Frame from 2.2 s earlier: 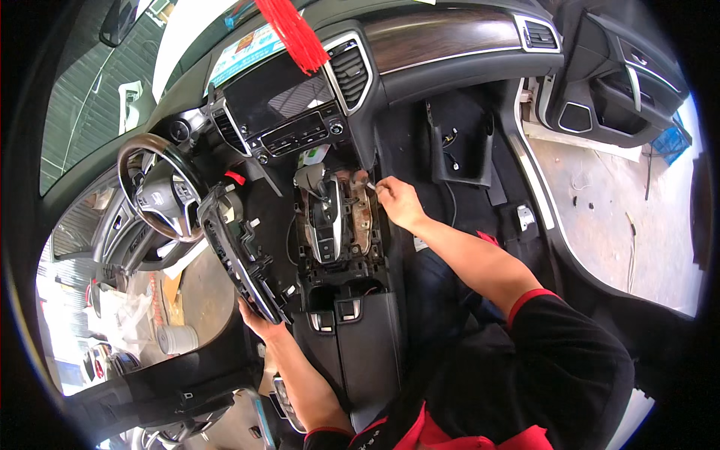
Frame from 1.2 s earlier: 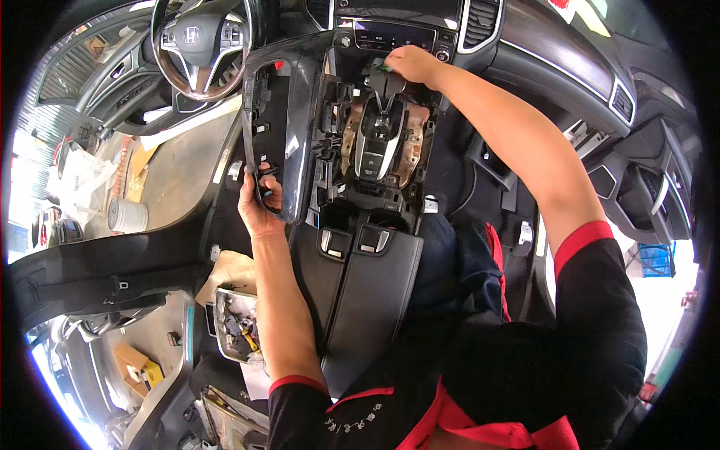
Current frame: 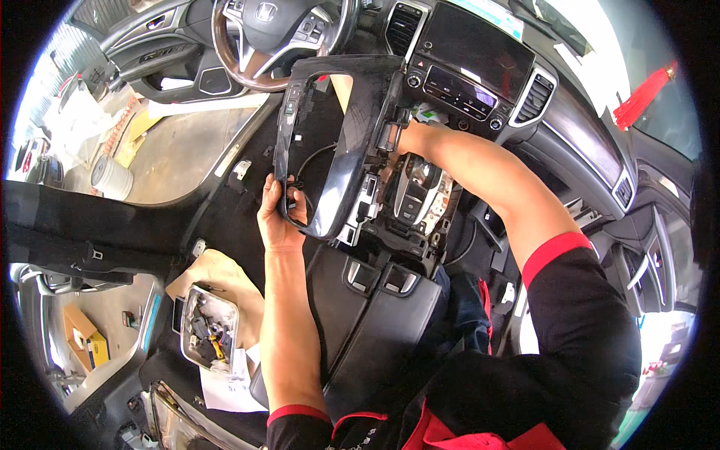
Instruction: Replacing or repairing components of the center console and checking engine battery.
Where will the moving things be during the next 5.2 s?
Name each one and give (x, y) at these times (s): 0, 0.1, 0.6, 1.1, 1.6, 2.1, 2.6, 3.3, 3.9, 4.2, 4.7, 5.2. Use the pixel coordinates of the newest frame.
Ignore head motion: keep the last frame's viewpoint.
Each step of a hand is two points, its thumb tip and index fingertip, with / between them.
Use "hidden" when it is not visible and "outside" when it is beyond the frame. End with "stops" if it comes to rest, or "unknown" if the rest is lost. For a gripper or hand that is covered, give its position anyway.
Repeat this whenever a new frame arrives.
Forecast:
black gear shift trim panel: (338, 146) (335, 147) (330, 147) (329, 151) (393, 163) (417, 174) (417, 171) (375, 159) (286, 154) (283, 156) (313, 148) (347, 151)
left hand: (274, 186)/(270, 175) (273, 188)/(269, 176) (270, 187)/(268, 176) (269, 187)/(267, 177) (330, 187)/(310, 173) (372, 197)/(358, 174) (356, 183)/(351, 172) (369, 153)/(351, 133) (322, 152)/(357, 144) (324, 154)/(353, 143) (347, 157)/(361, 151) (351, 163)/(355, 155)
right hand: (394, 140)/(387, 137) (388, 138)/(381, 136) (397, 148)/(392, 138) (412, 138)/(415, 128) (465, 155)/(449, 149) (465, 157)/(460, 157) (465, 151)/(460, 151) (444, 149)/(443, 133) (380, 164)/(376, 153) (383, 159)/(382, 156) (379, 155)/(376, 154) (400, 137)/(396, 137)

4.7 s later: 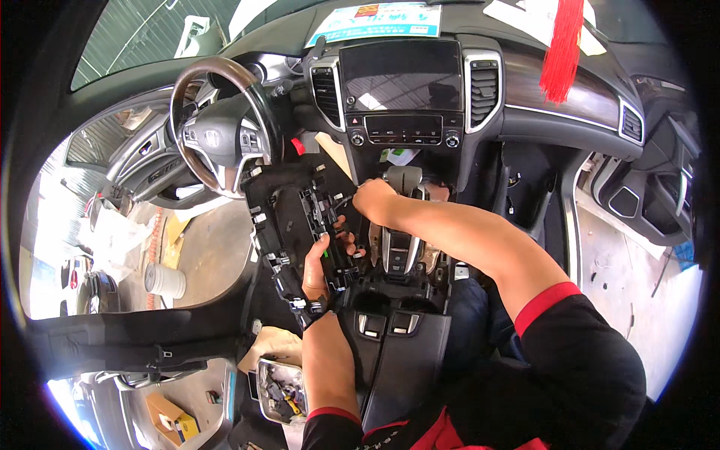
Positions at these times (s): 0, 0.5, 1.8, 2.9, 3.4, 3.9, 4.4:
black gear shift trim panel: (298, 236) (335, 220) (394, 236) (459, 215) (539, 206) (519, 248) (496, 249)
left hand: (326, 235)/(343, 219) (341, 231)/(345, 219) (363, 240)/(330, 217) (365, 327)/(340, 306) (376, 347)/(354, 330) (377, 356)/(354, 338) (362, 291)/(354, 275)
right hand: (369, 208)/(367, 208) (382, 184)/(381, 183) (353, 159)/(370, 186) (482, 264)/(477, 247) (574, 242)/(561, 234) (560, 273)/(546, 265) (544, 274)/(528, 266)

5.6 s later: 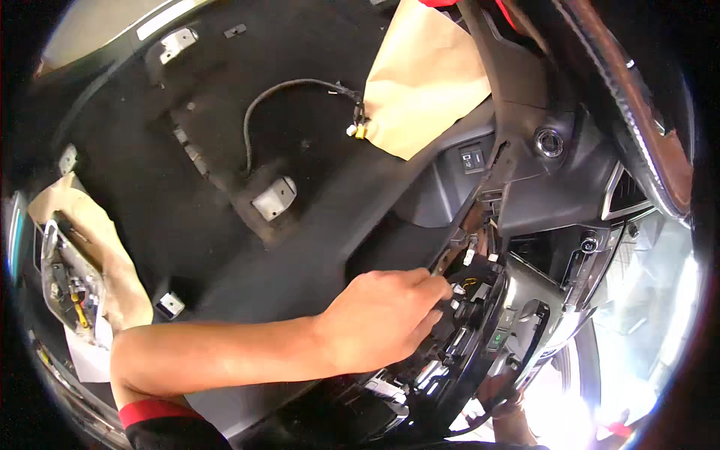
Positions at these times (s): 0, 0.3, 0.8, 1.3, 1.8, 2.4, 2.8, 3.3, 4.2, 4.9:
black gear shift trim panel: (495, 343) (503, 338) (517, 341) (501, 342) (482, 338) (476, 342) (463, 328) (427, 367) (424, 371) (660, 233)
left hand: (432, 317)/(441, 296) (452, 277)/(464, 251) (473, 273)/(472, 265) (467, 273)/(478, 253) (448, 270)/(468, 261) (444, 274)/(466, 249) (427, 278)/(424, 263) (482, 227)/(465, 189) (456, 239)/(463, 215) (435, 254)/(453, 249)
right hand: (514, 399)/(498, 400) (509, 388)/(491, 392) (513, 381)/(492, 389) (512, 395)/(485, 400) (506, 391)/(479, 383) (505, 387)/(463, 390) (467, 411)/(456, 406) (453, 414)/(444, 406) (459, 404)/(446, 399) (658, 270)/(654, 254)

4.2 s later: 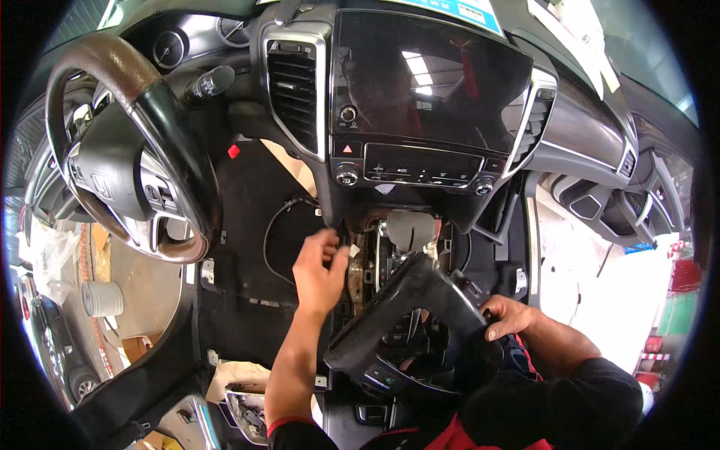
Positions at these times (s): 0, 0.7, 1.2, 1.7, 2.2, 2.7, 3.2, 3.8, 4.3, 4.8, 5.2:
black gear shift trim panel: (414, 332) outside (508, 30) hidden hidden hidden hidden hidden hidden hidden hidden
left hand: (343, 248)/(334, 233) (352, 261)/(352, 251) (352, 260)/(352, 254) (348, 261)/(350, 253) (384, 425)/(372, 413) (395, 428)/(380, 419) (408, 422)/(390, 413) (413, 421)/(397, 409) outside outside/(183, 446) (114, 358)/(110, 347)
right hand: (486, 337)/(487, 335) outside (387, 255)/(390, 217) (380, 244)/(381, 232) (385, 241)/(381, 225) (367, 232)/(361, 214) (379, 212)/(368, 196) (340, 383)/(320, 376) (335, 409)/(331, 401) (357, 396)/(351, 385) (352, 397)/(359, 391)

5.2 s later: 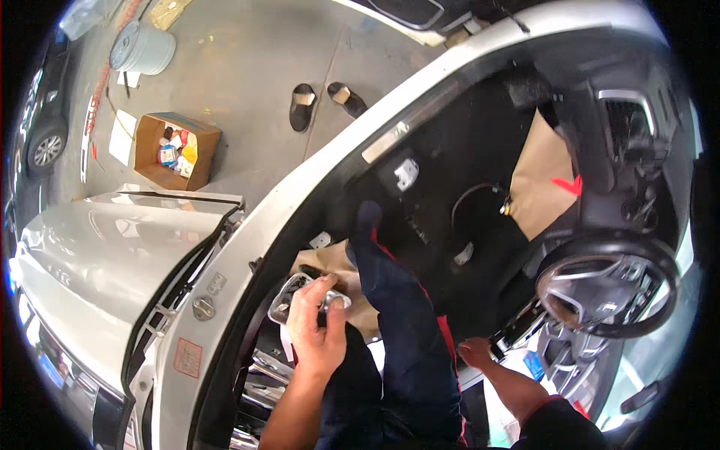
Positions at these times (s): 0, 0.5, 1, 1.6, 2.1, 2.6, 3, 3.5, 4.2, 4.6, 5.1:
white car door with black inner panel: (411, 13) (411, 13) hidden hidden outside hidden hidden hidden hidden hidden hidden
left hand: (332, 302)/(329, 283) (185, 168)/(179, 158) (204, 62)/(200, 53) unknown
right hand: (459, 348)/(461, 345) (512, 195)/(508, 186) unknown

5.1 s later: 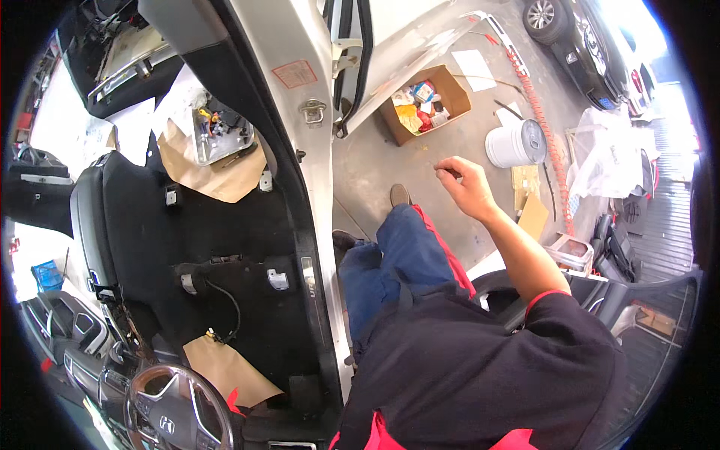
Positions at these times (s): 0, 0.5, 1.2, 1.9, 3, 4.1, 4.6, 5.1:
white car door with black inner panel: (596, 304) (596, 304) (596, 304) (596, 304) (596, 304) (558, 319) (518, 352) (518, 352)
left hand: outside outside outside outside (534, 247)/(532, 252) (580, 208)/(579, 210) (563, 189)/(561, 190) (569, 310)/(567, 313)
right hand: (440, 174)/(438, 167) (443, 184)/(441, 179) (435, 189)/(433, 185) (419, 197)/(416, 193) (454, 249)/(450, 250) (560, 240)/(557, 239) (556, 287)/(553, 286) (494, 349)/(490, 348)

